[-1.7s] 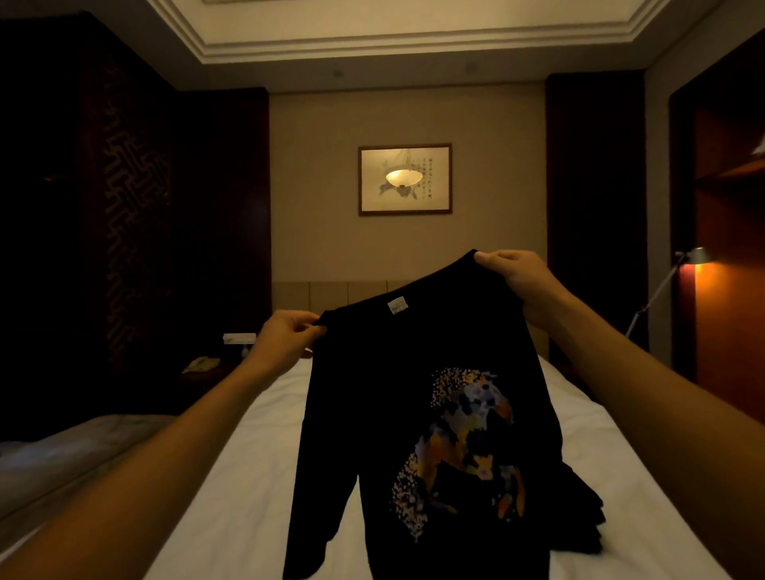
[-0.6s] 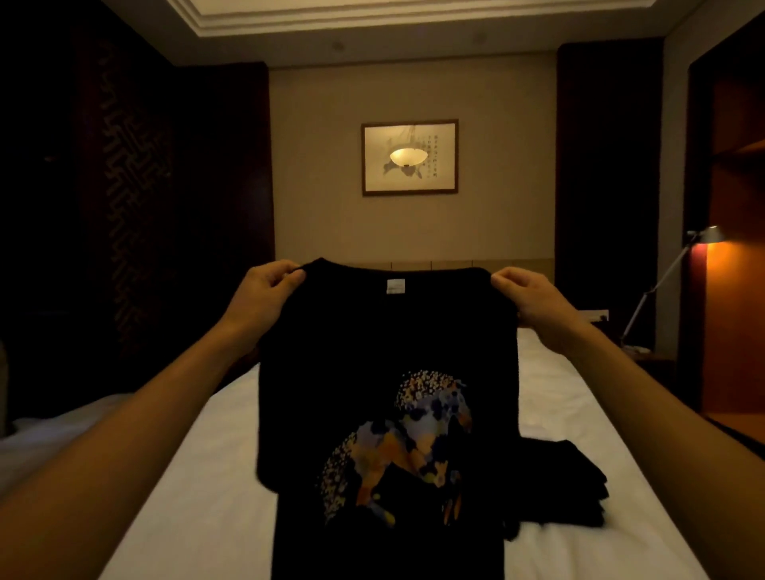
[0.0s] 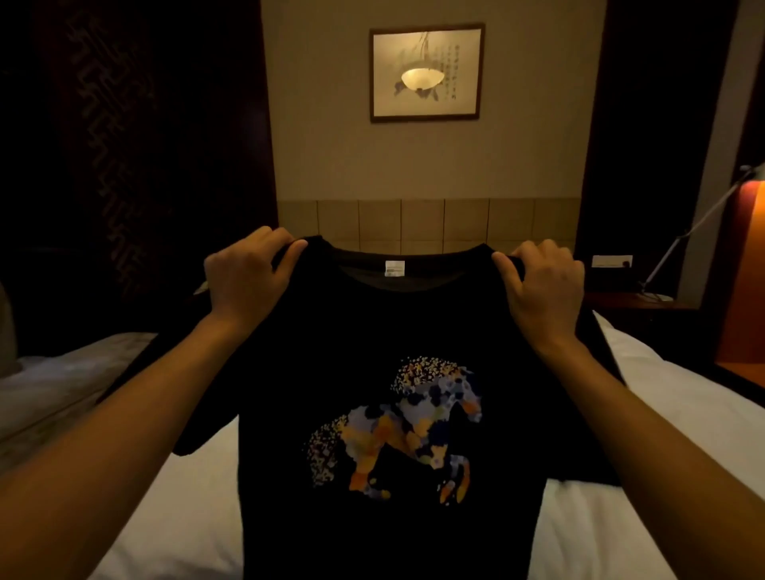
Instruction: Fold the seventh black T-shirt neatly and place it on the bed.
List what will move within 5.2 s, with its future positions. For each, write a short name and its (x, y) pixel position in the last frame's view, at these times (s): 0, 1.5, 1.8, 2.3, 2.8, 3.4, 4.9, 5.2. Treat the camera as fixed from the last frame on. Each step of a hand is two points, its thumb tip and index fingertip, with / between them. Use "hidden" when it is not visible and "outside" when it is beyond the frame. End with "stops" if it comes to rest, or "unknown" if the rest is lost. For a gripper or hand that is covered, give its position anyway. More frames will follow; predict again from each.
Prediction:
black T-shirt with colorful horse print: (392, 466) (362, 462) (364, 454) (360, 442) (354, 447) (354, 455) (353, 463) (355, 464)
left hand: (299, 235)/(286, 247) (322, 359)/(315, 364) (317, 364)/(315, 357) (336, 421)/(331, 409) (316, 509)/(310, 490) (289, 562)/(298, 575) (235, 548)/(241, 541) (286, 560)/(286, 551)
right hand: (502, 249)/(519, 267) (397, 357)/(411, 364) (397, 360)/(408, 360) (383, 417)/(390, 408) (397, 501)/(409, 486) (420, 561)/(450, 553) (460, 541)/(470, 527) (426, 533)/(439, 545)

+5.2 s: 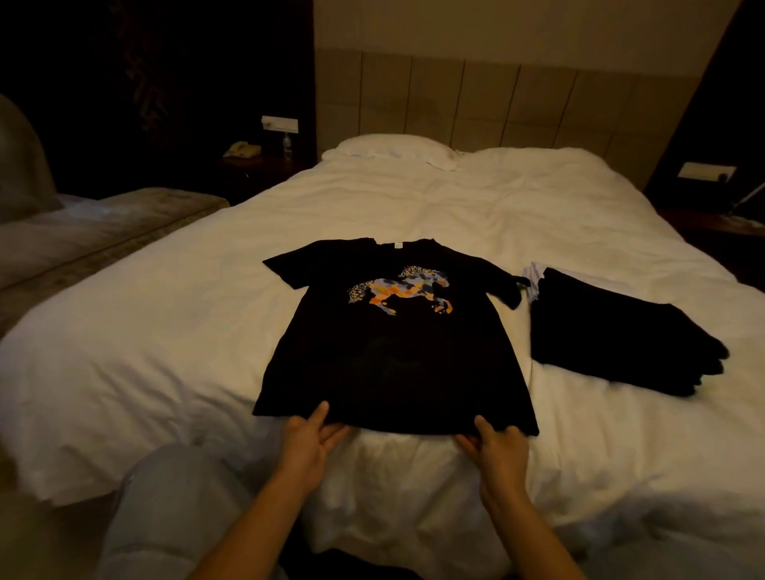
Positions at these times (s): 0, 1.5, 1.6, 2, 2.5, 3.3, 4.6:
left hand: (324, 405)/(324, 398) (447, 276)/(440, 270) (452, 271)/(444, 263) (469, 269)/(462, 259) (446, 240)/(454, 250) (453, 266)/(450, 257) (359, 261)/(344, 251)

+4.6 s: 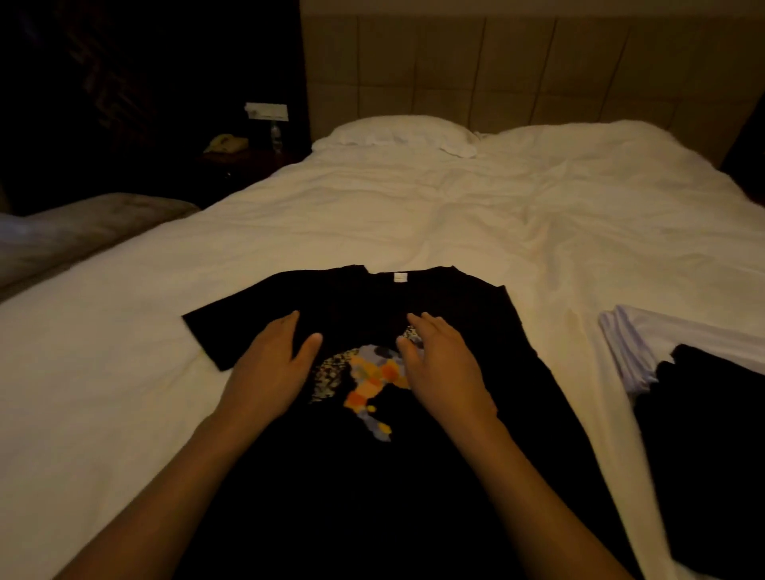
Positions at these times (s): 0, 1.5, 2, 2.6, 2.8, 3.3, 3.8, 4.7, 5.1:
black T-shirt with colorful horse print: (388, 454) (321, 409) (338, 411) (376, 429) (390, 434) (375, 434) (392, 447) (398, 438) (399, 438)
left hand: (318, 332)/(299, 308) (173, 337)/(179, 325) (199, 314)/(190, 300) (292, 312)/(307, 311) (273, 329)/(269, 325) (258, 330)/(261, 346) (305, 349)/(305, 331) (353, 270)/(336, 274) (346, 241)/(333, 252)
right hand: (400, 332)/(410, 307) (196, 271)/(200, 274) (221, 245)/(219, 252) (373, 239)/(362, 266) (332, 263)/(335, 277) (315, 274)/(327, 286) (344, 321)/(349, 313) (457, 272)/(470, 287) (477, 258)/(490, 273)

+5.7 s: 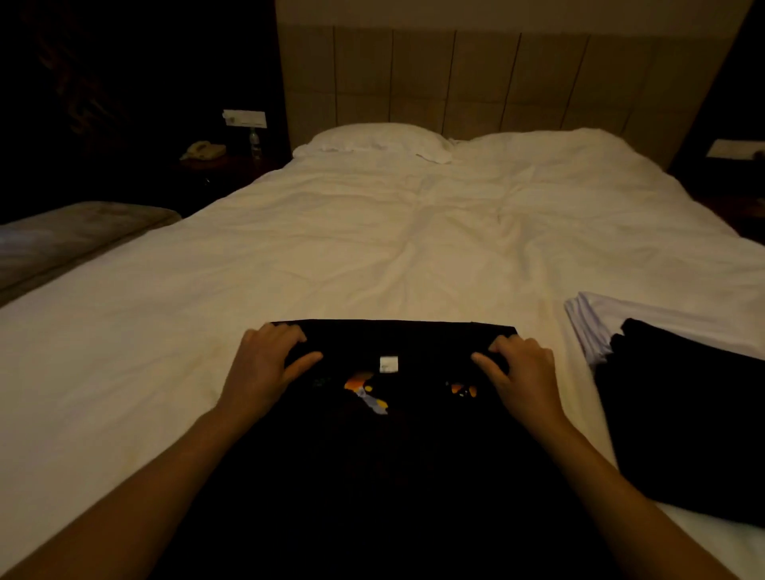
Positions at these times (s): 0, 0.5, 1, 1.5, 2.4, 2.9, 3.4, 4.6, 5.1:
black T-shirt with colorful horse print: (392, 460) (390, 483) (389, 461) (391, 444) (400, 537) (400, 544) (403, 552) (392, 491) (395, 492)
left hand: (320, 348)/(301, 349) (328, 412)/(315, 415) (338, 323)/(327, 323) (336, 311)/(321, 316) (300, 385)/(285, 392) (286, 549)/(295, 514) (250, 559)/(281, 559) (238, 390)/(260, 398) (241, 418)/(226, 372)
right hand: (472, 352)/(491, 364) (457, 401)/(473, 428) (445, 331)/(455, 318) (447, 321)/(466, 325) (505, 397)/(521, 398) (523, 526)/(518, 508) (544, 579)/(530, 565) (524, 409)/(516, 391) (527, 425)/(532, 388)

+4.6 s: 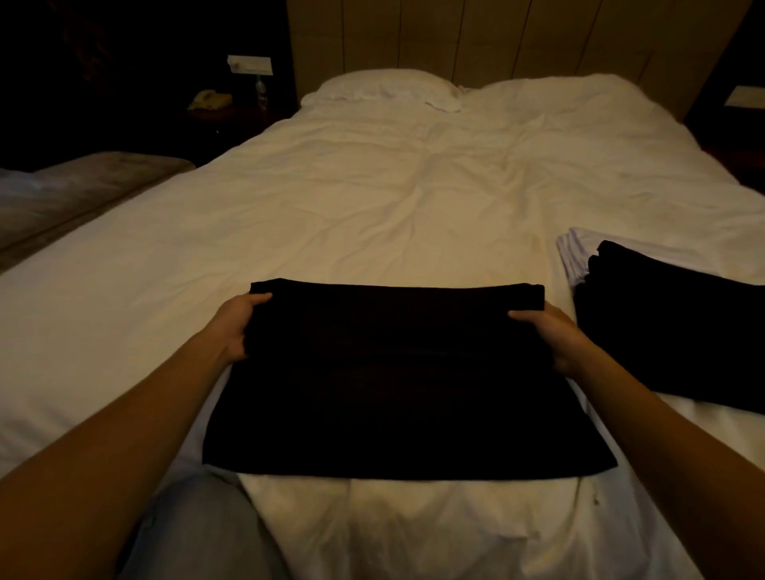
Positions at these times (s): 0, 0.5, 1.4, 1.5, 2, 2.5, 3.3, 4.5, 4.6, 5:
black T-shirt with colorful horse print: (400, 377) (403, 376) (404, 379) (403, 379) (402, 386) (401, 388) (408, 414) (392, 415) (390, 412) (381, 410)
left hand: (276, 296)/(293, 304) (280, 316)/(265, 283) (333, 349)/(325, 325) (328, 337)/(312, 318) (346, 283)/(337, 295) (350, 290)/(321, 300) (316, 384)/(296, 383) (494, 417)/(481, 384) (519, 398)/(511, 365) (568, 360)/(550, 364)
right hand: (509, 314)/(505, 303) (510, 325)/(518, 299) (474, 350)/(480, 325) (480, 342)/(489, 322) (453, 295)/(464, 286) (452, 298)/(470, 299) (506, 391)/(508, 387) (612, 442)/(607, 434) (598, 441)/(595, 437) (607, 435)/(595, 448)

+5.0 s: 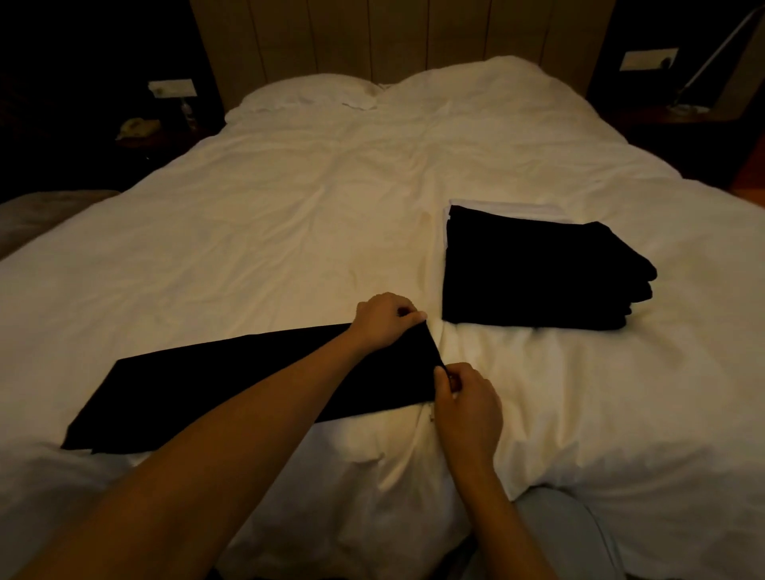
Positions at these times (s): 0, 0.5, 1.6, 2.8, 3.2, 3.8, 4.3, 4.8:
black T-shirt with colorful horse print: (257, 380) (260, 380) (282, 383) (250, 377) (274, 376) (266, 377) (259, 374) (207, 381)
left hand: (424, 312)/(416, 319) (424, 309)/(420, 316) (94, 424)/(95, 432) (65, 404)/(74, 397) (238, 367)/(239, 339) (292, 345)/(291, 325) (286, 344)/(286, 324) (169, 324)/(203, 312)
right hand: (442, 366)/(439, 379) (444, 369)/(449, 387) (158, 379)/(186, 341) (155, 335)/(169, 330) (312, 351)/(323, 331) (392, 337)/(411, 346) (355, 307)/(353, 309) (205, 273)/(214, 283)

